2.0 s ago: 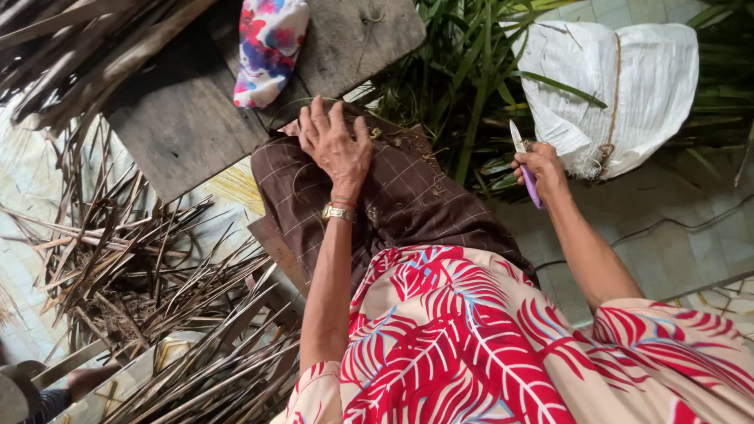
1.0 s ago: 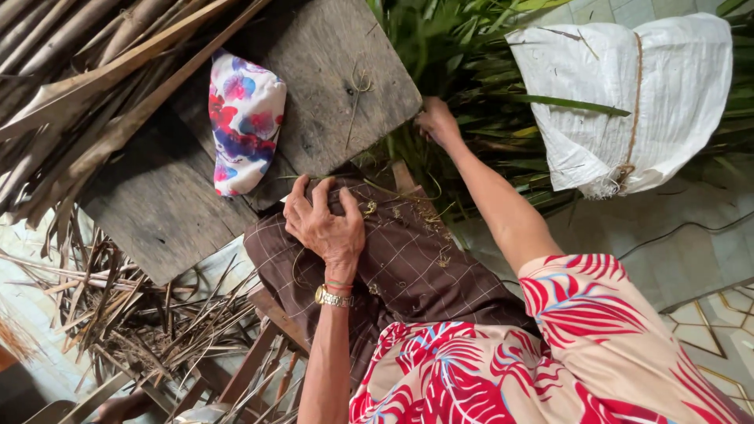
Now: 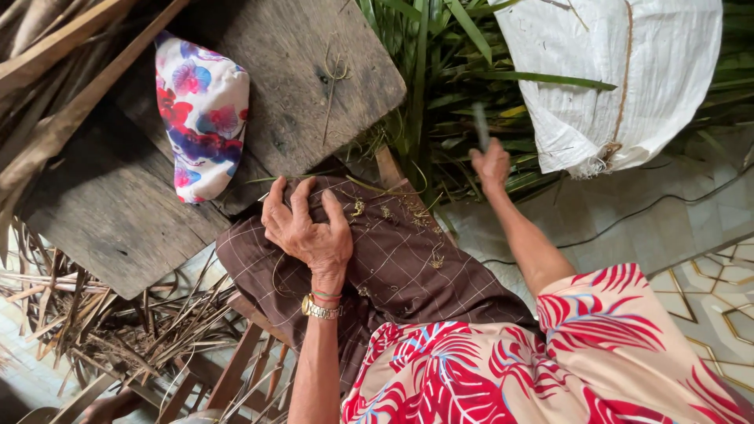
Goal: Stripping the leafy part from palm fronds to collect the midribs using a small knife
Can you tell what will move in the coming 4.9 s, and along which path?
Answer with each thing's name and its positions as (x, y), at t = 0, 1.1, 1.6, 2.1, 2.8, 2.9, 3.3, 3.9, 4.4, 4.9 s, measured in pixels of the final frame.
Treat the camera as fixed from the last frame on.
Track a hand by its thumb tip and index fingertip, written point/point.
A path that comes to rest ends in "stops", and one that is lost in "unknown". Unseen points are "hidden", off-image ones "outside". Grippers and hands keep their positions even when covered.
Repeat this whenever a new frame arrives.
small knife with purple handle: (483, 133) (491, 147) (497, 143) (531, 148) (532, 213) (535, 220) (541, 234) (517, 241) (521, 255) (558, 256)
bunch of green palm leaflets: hidden (481, 130) (474, 133) (500, 140) (524, 177) (531, 183) (540, 188) (536, 183) (533, 190) (528, 184)
left hand: (331, 191)/(316, 180) (337, 188)/(322, 175) (338, 189)/(324, 176) (338, 195)/(323, 184) (444, 188)/(440, 177) (454, 177)/(449, 166) (490, 178)/(465, 151) (511, 193)/(498, 202) (519, 214)/(502, 213) (508, 216)/(502, 207)
right hand: (472, 151)/(486, 144) (465, 144)/(466, 122) (475, 146)/(481, 139) (516, 150)/(515, 142) (514, 208)/(512, 190) (521, 215)/(518, 196) (525, 226)/(526, 206) (504, 229)/(505, 214) (511, 258)/(503, 226) (535, 248)/(540, 237)

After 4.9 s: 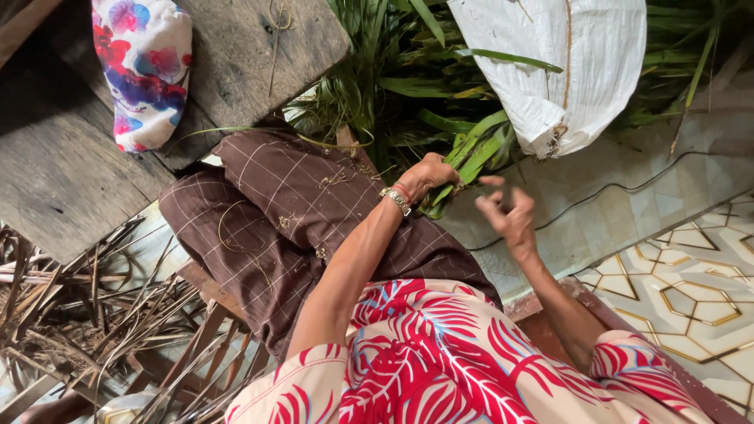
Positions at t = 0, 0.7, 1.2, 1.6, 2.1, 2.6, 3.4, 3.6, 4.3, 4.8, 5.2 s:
small knife with purple handle: (501, 206) hidden hidden hidden (523, 139) (558, 140) (331, 135) (282, 140) (338, 100) (273, 156) (304, 176)
bunch of green palm leaflets: (475, 151) (476, 142) (477, 145) (480, 150) (477, 181) (483, 187) (175, 317) (143, 348) (219, 253) (166, 217) (139, 254)
left hand: (458, 181)/(453, 176) (448, 181)/(444, 170) (448, 183)/(446, 163) (445, 199)/(447, 171) (426, 252)/(428, 223) (384, 315)/(396, 256) (165, 399)/(177, 317) (193, 276)/(146, 212) (161, 252)/(168, 243) (184, 264)/(156, 248) (204, 226)/(178, 220)
right hand: (480, 201)/(484, 190) (490, 104)/(487, 122) (492, 115)/(485, 119) (501, 122)/(491, 125) (502, 145)/(494, 143) (515, 131)/(511, 120) (243, 170)/(228, 134) (204, 189)/(190, 169) (261, 119)/(275, 90) (227, 148)/(255, 141) (265, 178)/(277, 163)

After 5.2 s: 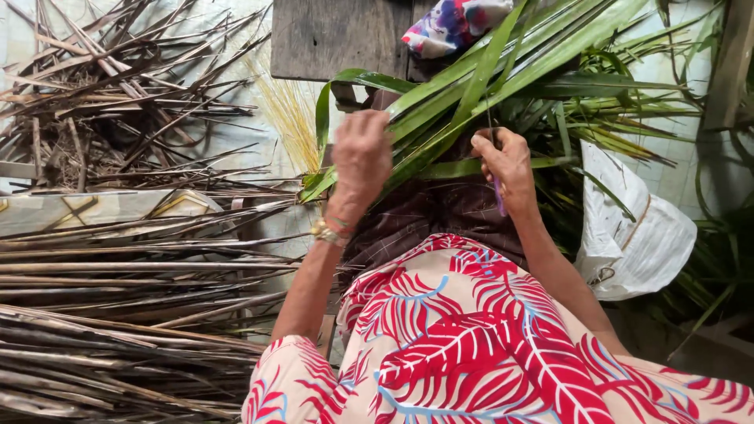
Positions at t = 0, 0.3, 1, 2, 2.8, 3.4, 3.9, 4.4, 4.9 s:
small knife with purple handle: (494, 159) (487, 156) (543, 178) (683, 174) (657, 233) (664, 195) (581, 201) (590, 206) (606, 217)
bunch of green palm leaflets: (442, 100) (482, 108) stops
single palm leaflet with midrib: (548, 59) (554, 82) (576, 87) (688, 129) (580, 125) (642, 160) (651, 131) (635, 134) (632, 136)
left hand: (390, 133)/(389, 113) (468, 152)/(454, 131) (480, 142)/(488, 134) (526, 206)/(539, 190) (542, 107)/(543, 20) (484, 164)/(479, 150) (506, 164)/(506, 160) (514, 169)/(511, 166) (520, 167)/(514, 165)
right hand: (474, 139)/(477, 139) (475, 137)/(474, 138) (533, 144)/(532, 142) (644, 159)/(654, 157) (652, 237)/(655, 209) (643, 211)/(651, 187) (586, 213)/(581, 182) (592, 214)/(576, 188) (595, 213)/(591, 196)

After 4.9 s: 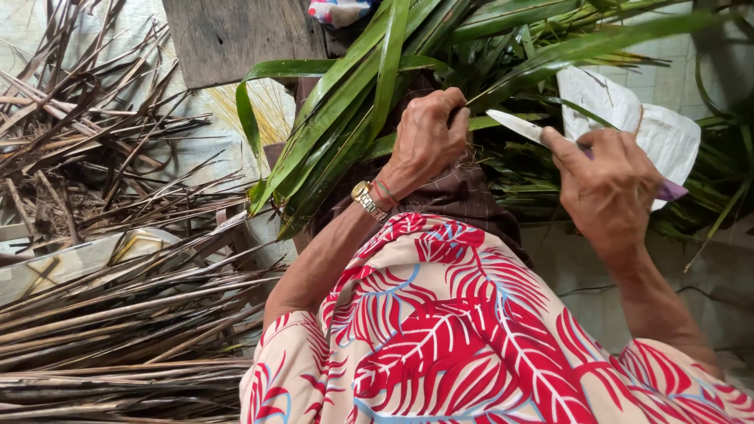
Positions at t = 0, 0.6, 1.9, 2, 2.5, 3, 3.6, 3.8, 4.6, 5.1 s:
small knife with purple handle: (571, 148) (563, 148) (642, 68) (661, 77) (651, 131) (551, 97) (571, 55) (599, 35) (481, 129) (474, 128)
single palm leaflet with midrib: (577, 49) (590, 50) (587, 68) (564, 86) (518, 14) (525, 58) (528, 18) outside (523, 21) (513, 21)
torn green leaf strip: hidden hidden hidden hidden hidden hidden (538, 66) (562, 70) (545, 60) (545, 60)
left hand: (463, 115)/(458, 114) (466, 117)/(459, 124) (431, 147)/(429, 140) (409, 151)/(413, 144) (432, 100)/(437, 87) (523, 125)/(520, 115) (523, 83)/(527, 88) (502, 75)/(505, 63) (469, 113)/(471, 114) (465, 112)/(467, 117)
right hand: (559, 146)/(550, 128) (554, 148)/(540, 128) (640, 66)/(641, 47) (659, 75)/(664, 61) (649, 109)/(644, 117) (532, 100)/(534, 99) (551, 44)/(554, 50) (579, 31)/(593, 29) (482, 132)/(481, 106) (474, 133)/(476, 113)

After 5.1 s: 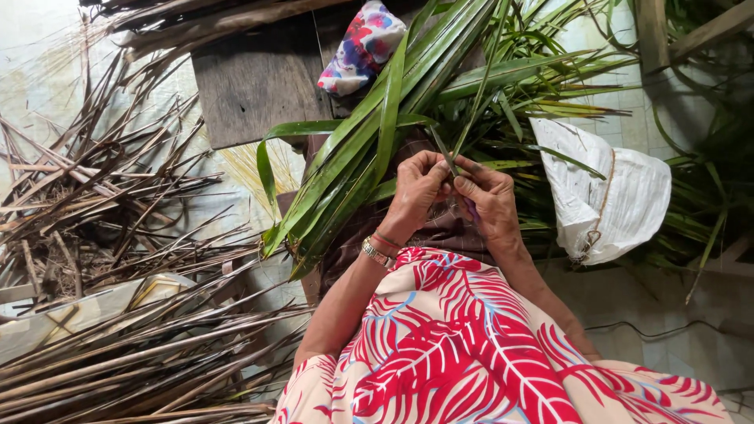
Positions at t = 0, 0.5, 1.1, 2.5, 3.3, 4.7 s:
small knife with purple handle: (456, 174) (475, 172) (496, 154) (513, 152) (613, 115) (436, 177)
single palm leaflet with midrib: (481, 88) (480, 95) (513, 109) (483, 147) hidden (469, 109)
left hand: (448, 162)/(449, 166) (449, 182)/(449, 184) (408, 221)/(408, 221) (314, 253)/(319, 253) (278, 220)/(281, 213) (426, 173)/(427, 167)
right hand: (457, 179)/(457, 162) (473, 156)/(473, 142) (501, 136)/(497, 126) (521, 133)/(520, 128) (610, 119)/(621, 102) (436, 180)/(435, 165)

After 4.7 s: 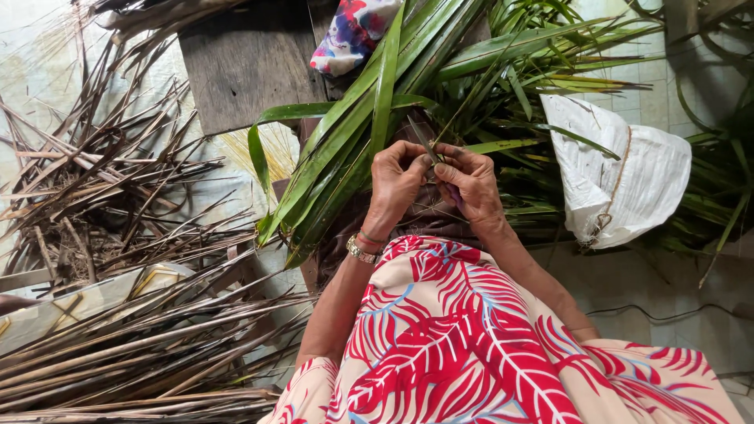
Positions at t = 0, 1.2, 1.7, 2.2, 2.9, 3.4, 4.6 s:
small knife with purple handle: (438, 163) (487, 142) (487, 140) (494, 134) (483, 159) (483, 150) (579, 126)
single palm leaflet with midrib: (471, 88) (483, 111) (494, 109) (493, 127) (497, 107) (498, 108) (427, 162)
left hand: (427, 159)/(427, 152) (424, 198)/(425, 167) (445, 182)/(445, 172) (465, 194)/(468, 192) (458, 171)/(463, 172) (448, 175)/(457, 178) (302, 221)/(306, 219)
right hand: (438, 166)/(437, 150) (489, 113)/(487, 105) (490, 116)/(489, 108) (498, 116)/(497, 109) (480, 139)/(475, 126) (484, 138)/(473, 129) (610, 86)/(601, 82)

